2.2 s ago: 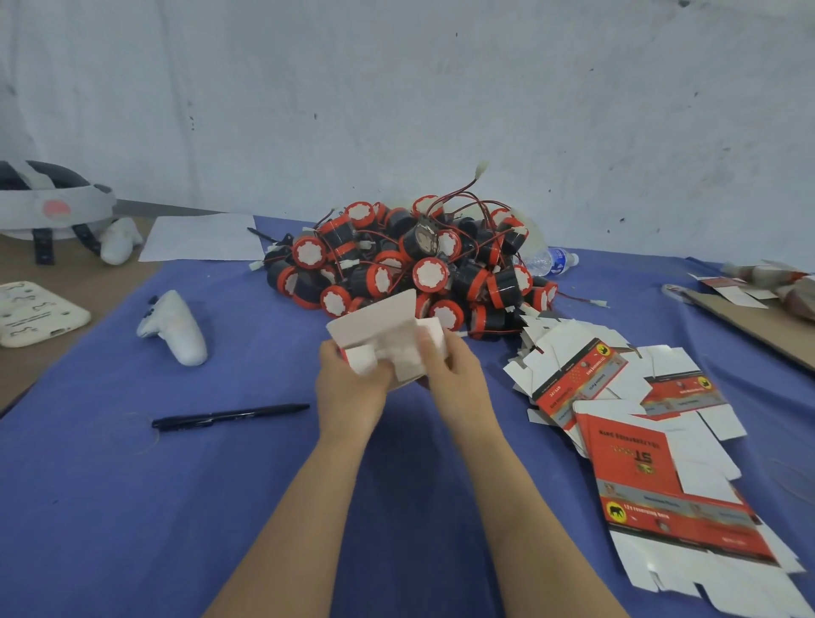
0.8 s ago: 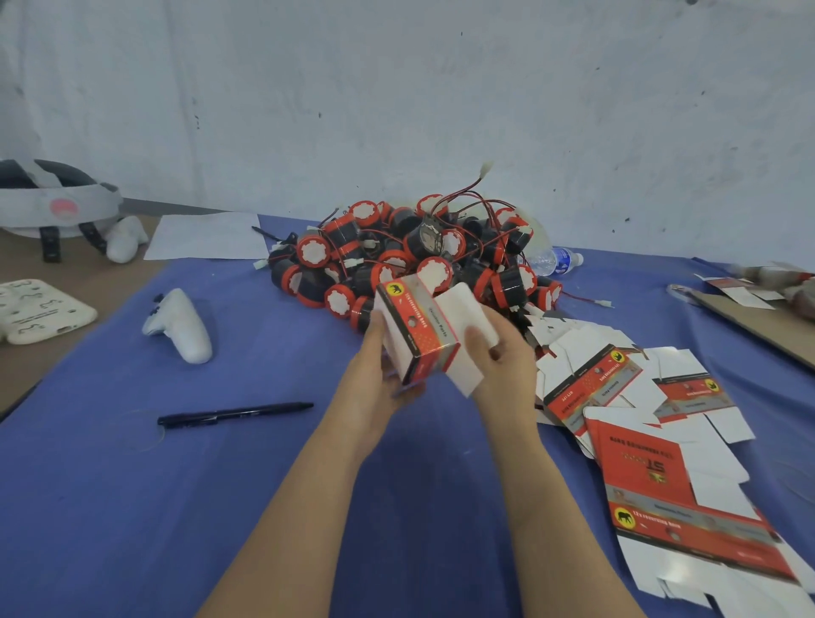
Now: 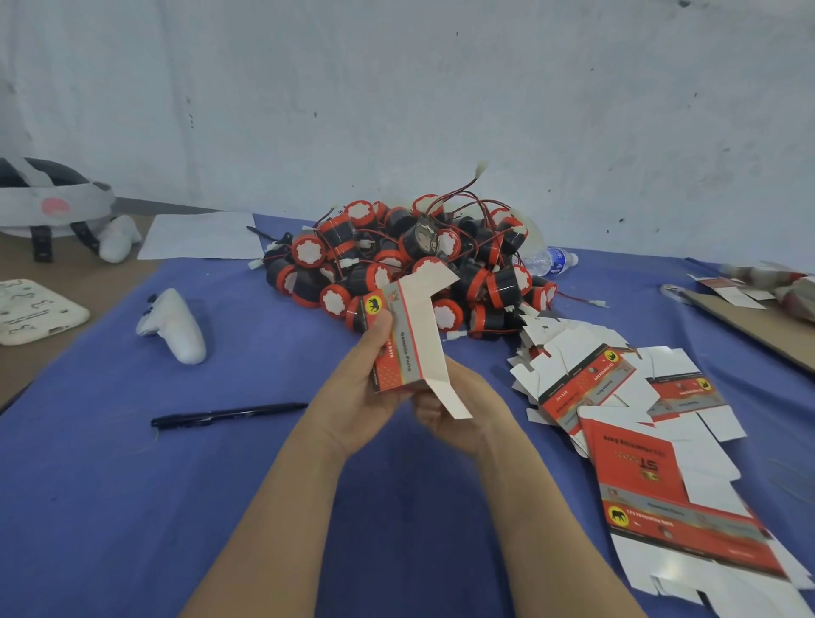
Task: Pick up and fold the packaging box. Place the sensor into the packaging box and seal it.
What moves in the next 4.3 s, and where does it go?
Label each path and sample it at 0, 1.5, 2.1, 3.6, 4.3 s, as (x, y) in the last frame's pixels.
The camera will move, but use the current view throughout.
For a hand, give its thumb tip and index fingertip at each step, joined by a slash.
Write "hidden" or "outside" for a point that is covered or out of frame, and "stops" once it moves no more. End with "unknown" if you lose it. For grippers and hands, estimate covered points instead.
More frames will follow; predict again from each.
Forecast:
red and white packaging box: (405, 339) (368, 359) (338, 337) (363, 359) (389, 384)
black and red wired sensor: (490, 321) (491, 320) (478, 338) (441, 344) (375, 357)
left hand: (391, 315)/(424, 312) (322, 342)/(320, 329) (291, 338)/(293, 329) (312, 335)/(319, 335) (330, 334)/(351, 342)
right hand: (410, 363)/(397, 362) (448, 353)/(457, 331) (395, 369)/(393, 381) (430, 360)/(458, 337) (394, 336)/(392, 350)

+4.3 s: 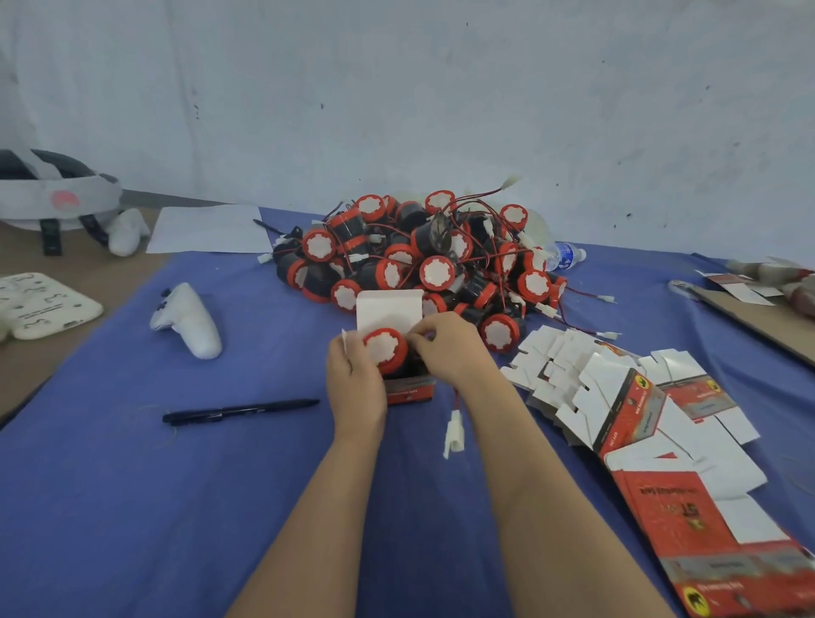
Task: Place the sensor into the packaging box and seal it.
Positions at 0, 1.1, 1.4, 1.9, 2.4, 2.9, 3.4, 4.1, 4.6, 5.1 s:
red and white packaging box: (405, 380) (416, 373) (419, 378) (416, 371) (415, 369) (420, 375) (421, 376) (412, 364) (421, 375) (423, 376)
left hand: (346, 329)/(367, 338) (397, 352)/(377, 330) (400, 352)/(381, 330) stops
right hand: (410, 332)/(406, 345) (437, 301)/(436, 330) (467, 316)/(470, 304) (433, 339)/(437, 353) (433, 353)/(427, 370) (443, 360)/(419, 358) (423, 352)/(422, 353) (433, 347)/(429, 330) (455, 346)/(443, 348) (447, 355)/(429, 358)

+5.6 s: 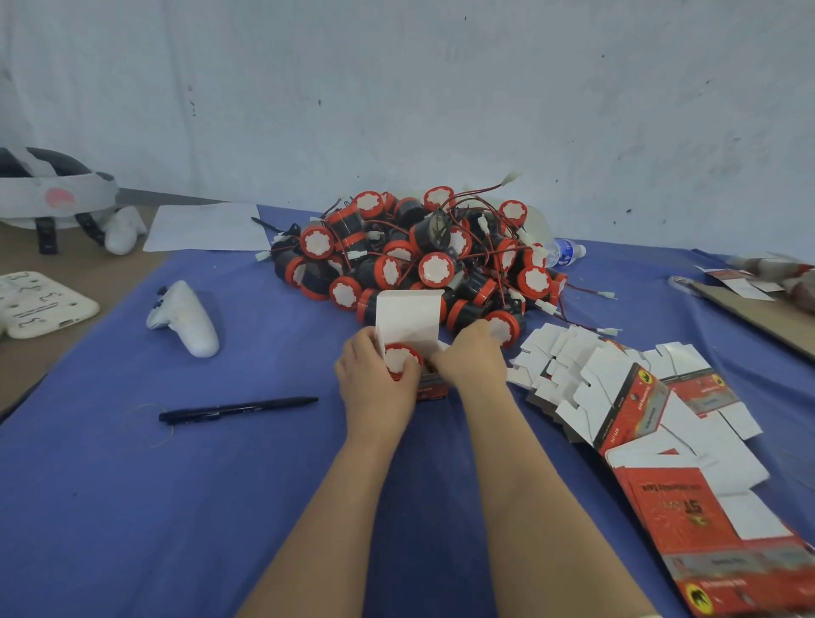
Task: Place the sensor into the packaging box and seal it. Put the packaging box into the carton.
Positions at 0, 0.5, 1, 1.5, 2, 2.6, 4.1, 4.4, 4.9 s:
red and white packaging box: (713, 543) (713, 543) (713, 543) (713, 543) (713, 543) (713, 543) (770, 591) (734, 519) (639, 373)
stack of flat box blanks: (642, 401) (642, 401) (642, 401) (642, 401) (642, 401) (642, 401) (679, 423) (670, 413) (670, 361)
left hand: (406, 355)/(382, 330) (407, 339)/(404, 353) (378, 357)/(398, 333) (409, 343)/(411, 330) (410, 351)/(402, 321) (387, 349)/(362, 322) (683, 440)/(622, 408) (631, 396)/(579, 372) (598, 365)/(533, 344)
right hand: (434, 355)/(467, 334) (426, 325)/(439, 314) (428, 356)/(457, 300) (422, 361)/(417, 328) (434, 345)/(431, 330) (439, 350)/(444, 333) (720, 540)/(773, 536) (730, 478)/(756, 493) (674, 377)/(697, 395)

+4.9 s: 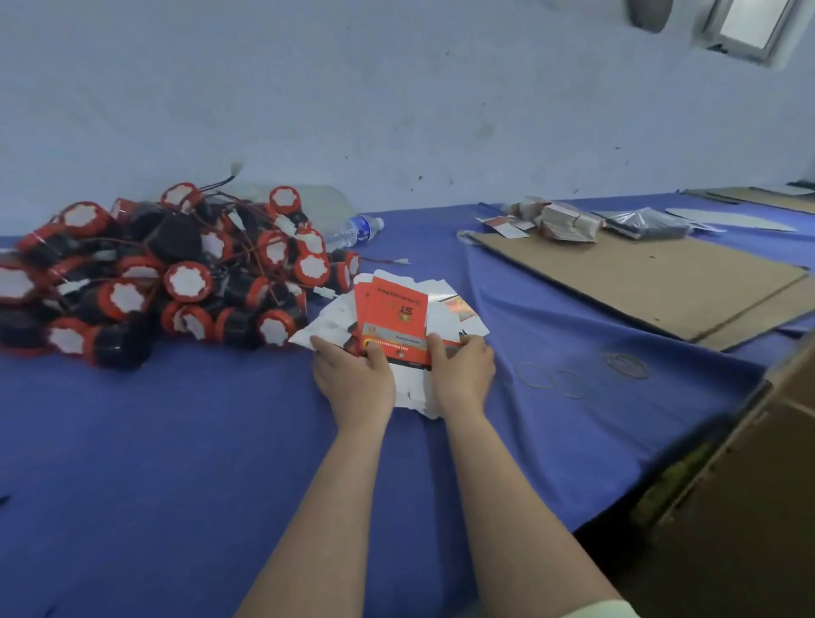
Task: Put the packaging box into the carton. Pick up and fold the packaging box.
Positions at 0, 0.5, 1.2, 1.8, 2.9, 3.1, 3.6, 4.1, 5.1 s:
red and white packaging box: (400, 339) (415, 311) (143, 350) (156, 390) (139, 351) (107, 353) (139, 357) (81, 358) (105, 363)
stack of flat box blanks: (427, 319) (429, 353) (420, 350) stops
left hand: (367, 341)/(309, 337) (393, 324)/(366, 301) (74, 336)/(141, 349) (70, 361)/(108, 419) (133, 384)/(124, 355) (110, 373)/(104, 361) (135, 369)/(126, 355) (55, 380)/(52, 341) (49, 358)/(89, 339)
right hand: (435, 331)/(460, 339) (463, 306)/(483, 293) (202, 326)/(178, 363) (241, 336)/(243, 375) (203, 357)/(220, 340) (166, 361)/(194, 333) (165, 335)/(200, 303) (51, 402)/(115, 300) (179, 365)/(134, 337)

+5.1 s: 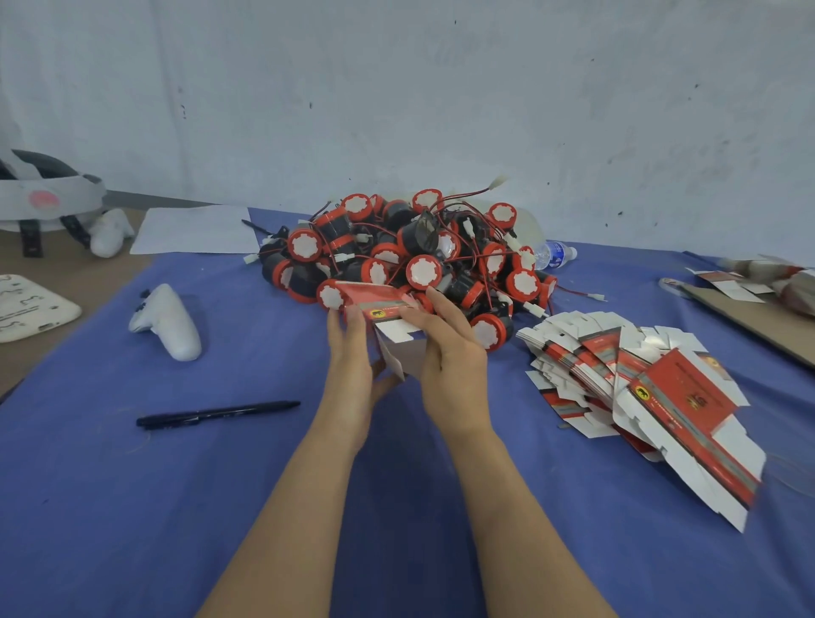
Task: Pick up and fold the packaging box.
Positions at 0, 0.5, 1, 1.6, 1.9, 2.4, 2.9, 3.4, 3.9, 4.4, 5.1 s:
red and white packaging box: (388, 321) (404, 340) (400, 319) (396, 328) (394, 328) (403, 343) (422, 338) (443, 352) (409, 329) (382, 325) (430, 327)
left hand: (360, 306)/(372, 299) (363, 340)/(369, 332) (379, 325)/(376, 305) (401, 342)/(400, 321) (400, 338)/(403, 322) (418, 329)/(420, 318) (410, 327)/(369, 297) (436, 364)/(422, 313) (374, 338)/(381, 298) (356, 328)/(356, 295) (400, 345)/(409, 296)
right hand: (432, 339)/(407, 306) (442, 324)/(448, 313) (394, 334)/(426, 314) (405, 335)/(445, 321) (408, 329)/(434, 313) (424, 312)/(420, 302) (453, 316)/(438, 323) (482, 322)/(448, 353) (430, 343)/(438, 289) (415, 332)/(414, 297) (443, 337)/(445, 354)

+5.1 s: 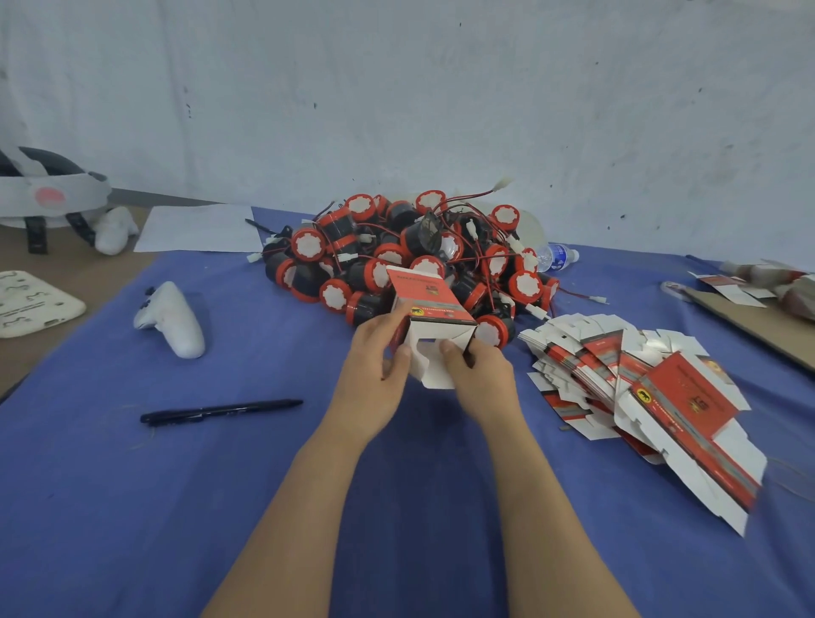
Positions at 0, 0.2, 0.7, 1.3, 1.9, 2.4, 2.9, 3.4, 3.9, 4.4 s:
red and white packaging box: (433, 327) (424, 333) (383, 326) (407, 321) (399, 323) (399, 319) (400, 329) (396, 331) (380, 325) (409, 356)
left hand: (403, 345)/(412, 296) (416, 342)/(410, 301) (363, 328)/(351, 304) (399, 333)/(382, 307) (383, 334)/(373, 302) (381, 302)/(376, 314) (369, 309)/(384, 314) (366, 315)/(388, 306) (342, 302)/(386, 298) (377, 313)/(401, 335)
right hand: (446, 338)/(447, 354) (440, 340)/(441, 357) (401, 346)/(412, 296) (416, 330)/(431, 314) (411, 335)/(429, 316) (389, 338)/(432, 287) (367, 368)/(360, 357) (382, 370)/(365, 369) (417, 329)/(401, 335) (446, 354)/(433, 376)

